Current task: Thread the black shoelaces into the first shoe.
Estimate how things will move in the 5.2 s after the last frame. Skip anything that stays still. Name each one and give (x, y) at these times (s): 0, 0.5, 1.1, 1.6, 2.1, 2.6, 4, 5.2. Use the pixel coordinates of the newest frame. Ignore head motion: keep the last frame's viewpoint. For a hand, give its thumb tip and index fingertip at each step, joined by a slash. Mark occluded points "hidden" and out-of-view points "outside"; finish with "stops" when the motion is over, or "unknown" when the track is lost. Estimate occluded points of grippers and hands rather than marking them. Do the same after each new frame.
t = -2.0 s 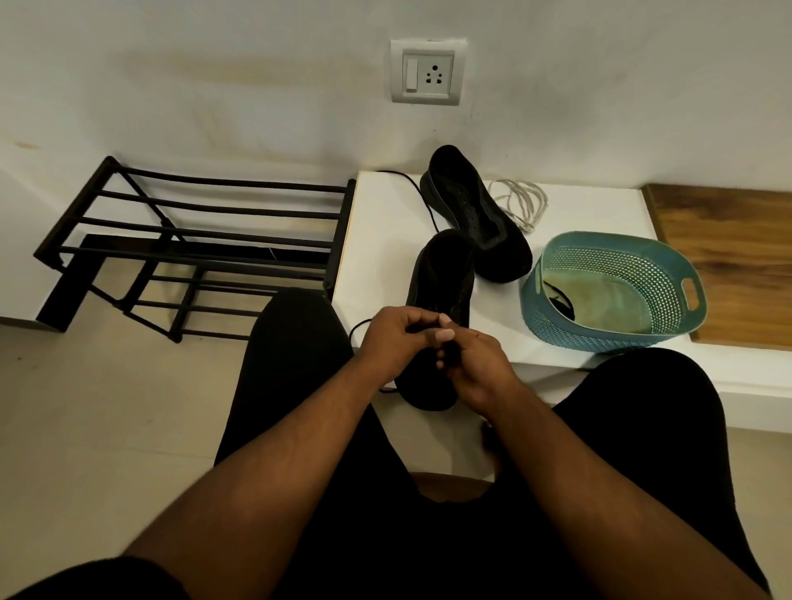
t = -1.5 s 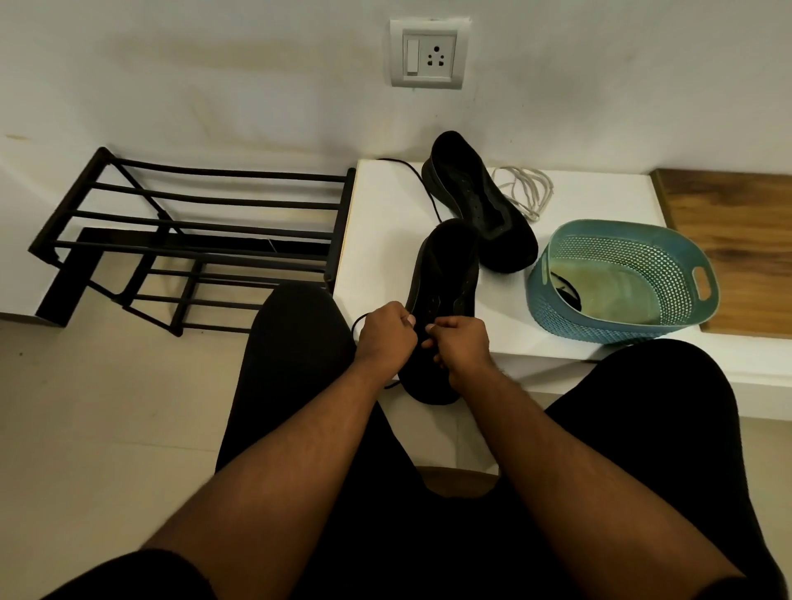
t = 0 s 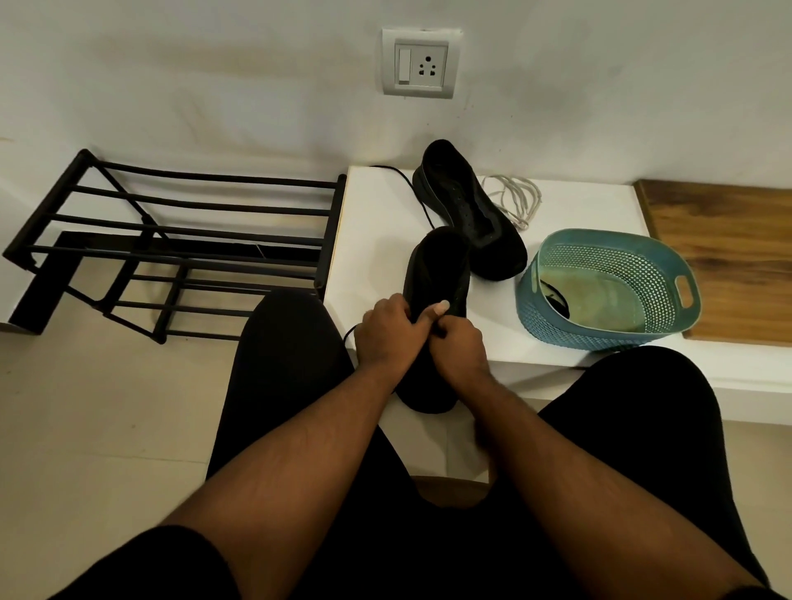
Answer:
black shoelace: (434, 322) (435, 303) (424, 310) (499, 156) (445, 271) (438, 284) (477, 356) (472, 338)
left hand: (436, 301)/(409, 318) (410, 303)/(406, 316) (409, 303)/(409, 315) (413, 306)/(407, 323) (426, 305)/(411, 307) (465, 359)/(409, 298) (481, 366)/(480, 341) (468, 339)/(469, 334)
right hand: (434, 327)/(423, 337) (445, 299)/(440, 306) (428, 317)/(424, 308) (505, 138)/(511, 118) (443, 295)/(439, 292) (440, 294)/(435, 285) (467, 362)/(462, 368) (466, 330)/(473, 341)

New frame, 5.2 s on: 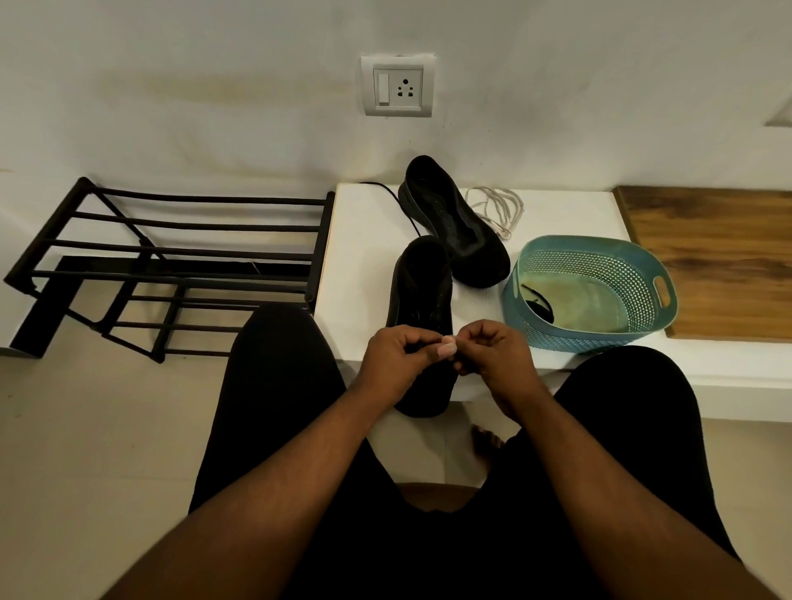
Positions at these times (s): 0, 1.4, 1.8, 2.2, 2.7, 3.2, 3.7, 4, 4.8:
black shoelace: (453, 343) (430, 324) (433, 325) (441, 328) (445, 355) (477, 227) (439, 316) (450, 297) (436, 315)
left hand: (449, 344)/(450, 339) (423, 318)/(430, 325) (428, 321)/(437, 328) (440, 338)/(428, 323) (434, 374)/(442, 355) (434, 375)/(396, 314) (422, 350)/(394, 312) (431, 372)/(395, 314) (434, 366)/(395, 310)
right hand: (448, 335)/(454, 346) (436, 320)/(440, 323) (441, 324)/(437, 320) (448, 328)/(443, 328) (468, 315)/(460, 319) (551, 164)/(522, 158) (424, 315)/(431, 333) (465, 271)/(466, 279) (440, 315)/(432, 310)

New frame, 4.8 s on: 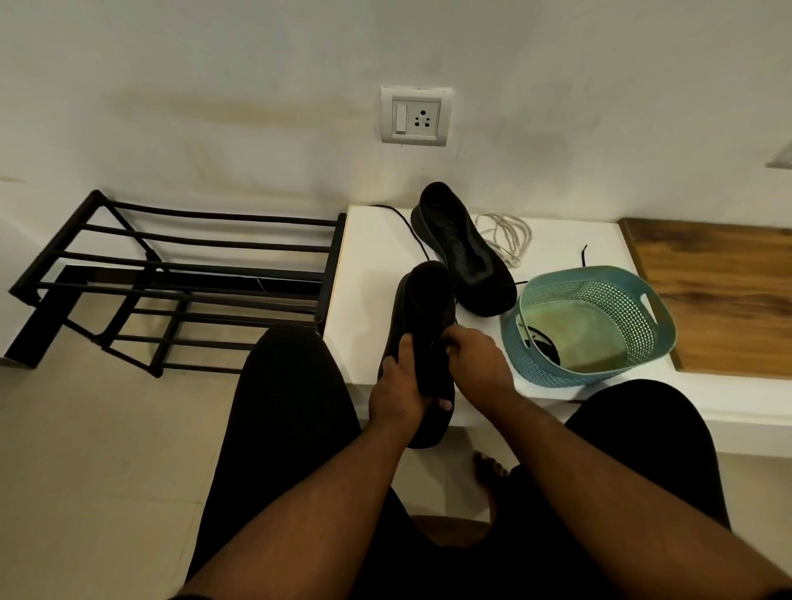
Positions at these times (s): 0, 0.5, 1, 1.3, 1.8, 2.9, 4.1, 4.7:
black shoelace: (448, 341) (461, 325) (445, 288) (437, 279) (415, 363) (444, 365) (415, 348) (414, 347)
left hand: (444, 394)/(406, 335) (450, 402)/(410, 334) (448, 381)/(413, 313) (442, 380)/(416, 314) (405, 332)/(426, 362) (436, 365)/(437, 386) (407, 340)/(411, 348) (405, 338)/(409, 353)
right hand: (453, 342)/(444, 336) (474, 340)/(462, 335) (436, 292)/(444, 292) (438, 286)/(441, 269) (432, 422)/(422, 427) (453, 355)/(445, 340) (430, 344)/(422, 348) (427, 344)/(420, 348)

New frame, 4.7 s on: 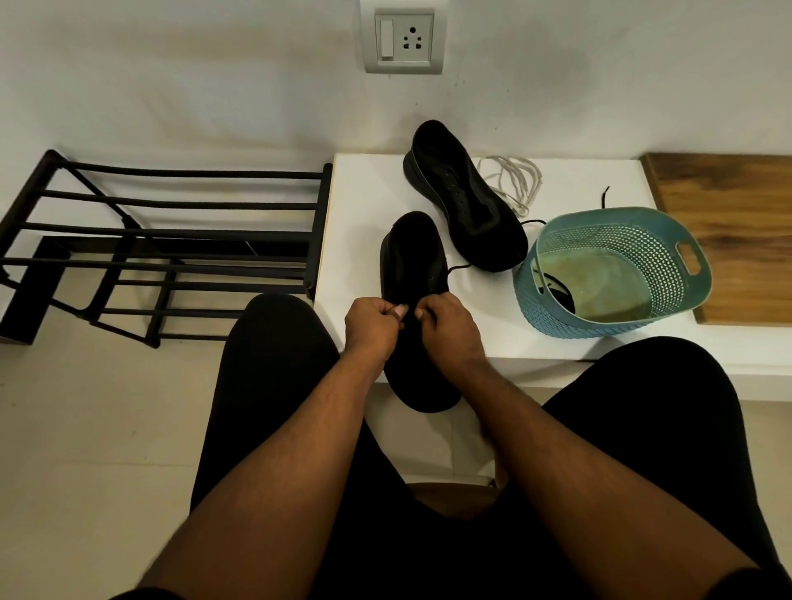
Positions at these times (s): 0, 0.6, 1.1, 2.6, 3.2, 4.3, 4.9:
black shoelace: (412, 313) (411, 312) (410, 311) (406, 310) (400, 340) (343, 286) (385, 297)
left hand: (402, 304)/(407, 319) (400, 306)/(405, 319) (399, 303)/(401, 303) (398, 311)/(384, 296) (382, 304)/(376, 286) (275, 245)/(276, 246) (356, 285)/(354, 294)
right hand: (427, 309)/(418, 313) (424, 310)/(419, 315) (419, 308)/(416, 317) (413, 309)/(406, 313) (411, 344)/(404, 348) (433, 344)/(412, 328) (428, 343)/(413, 329)

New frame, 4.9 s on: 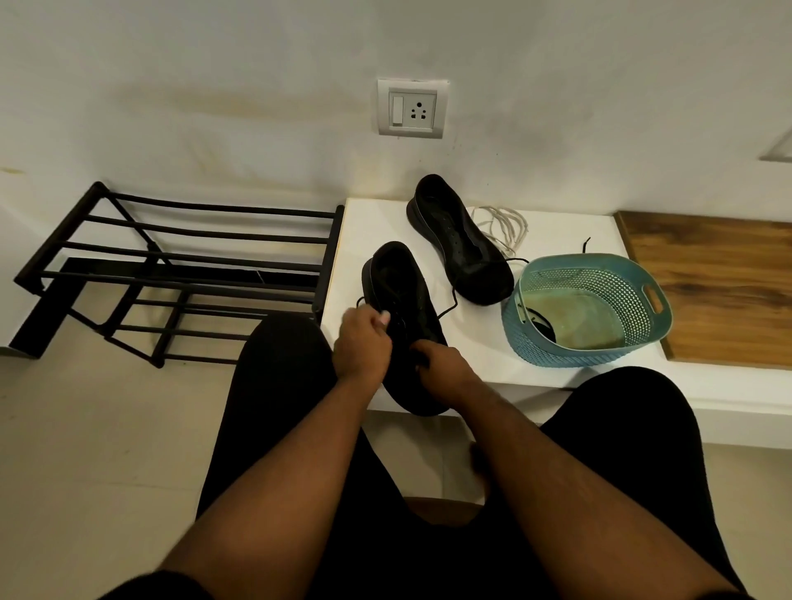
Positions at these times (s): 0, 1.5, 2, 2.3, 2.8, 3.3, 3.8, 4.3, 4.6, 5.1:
black shoe: (406, 327) (419, 324) (425, 328) (425, 329) (428, 329) (427, 327) (426, 327) (425, 330) stops
black shoelace: (386, 318) (410, 301) (427, 309) (420, 312) (430, 303) (423, 315) (423, 320) (424, 323) stops
left hand: (361, 305)/(359, 314) (404, 293)/(407, 295) (420, 303)/(416, 304) (412, 313)/(411, 309) (430, 315)/(432, 311) (412, 317)/(408, 317) (413, 312)/(405, 310) (416, 316)/(411, 324) stops
right hand: (422, 363)/(409, 350) (419, 319)/(411, 299) (424, 322)/(433, 319) (431, 319)/(432, 298) (435, 308)/(432, 302) (431, 323)/(434, 314) (433, 325)/(431, 328) (432, 327)/(424, 329) stops

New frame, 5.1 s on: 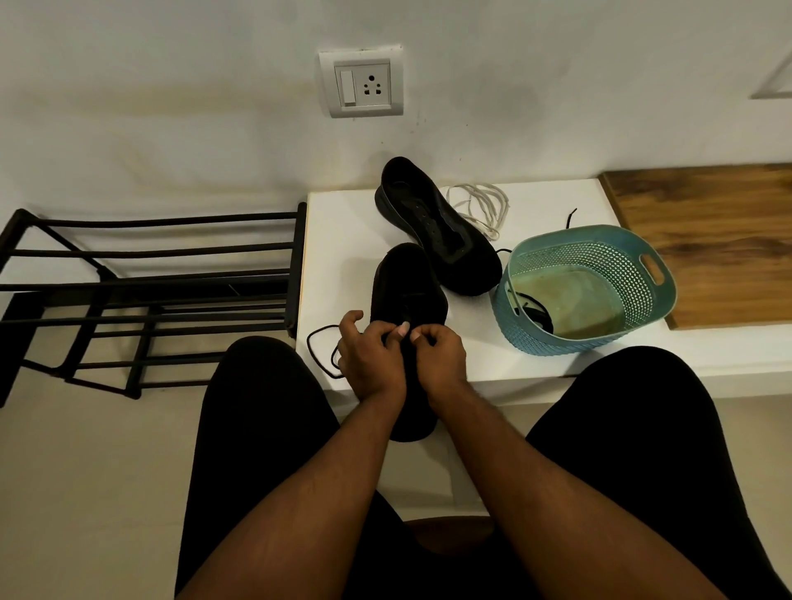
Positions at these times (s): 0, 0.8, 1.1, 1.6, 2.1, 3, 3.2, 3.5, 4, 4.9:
black shoe: (408, 341) (406, 343) (405, 341) (408, 340) (400, 343) (394, 347) (393, 347) (393, 347) (397, 342) (397, 340)
black shoelace: (408, 333) (404, 335) (404, 335) (408, 333) (400, 335) (394, 338) (392, 339) (392, 338) (410, 310) (413, 326)
left hand: (401, 324)/(396, 334) (396, 330)/(379, 315) (397, 342)/(398, 314) (403, 332)/(399, 311) (387, 333)/(388, 334) (383, 331)/(389, 336) (386, 329)/(395, 342) (385, 327)/(396, 334) (407, 315)/(408, 311) (403, 317)/(408, 321)
right hand: (416, 334)/(407, 340) (411, 333)/(413, 344) (408, 334)/(405, 336) (414, 327)/(413, 334) (407, 336)/(406, 341) (405, 342)/(399, 335) (399, 343)/(394, 338) (400, 339)/(400, 340) (418, 301)/(415, 302) (417, 329)/(416, 322)

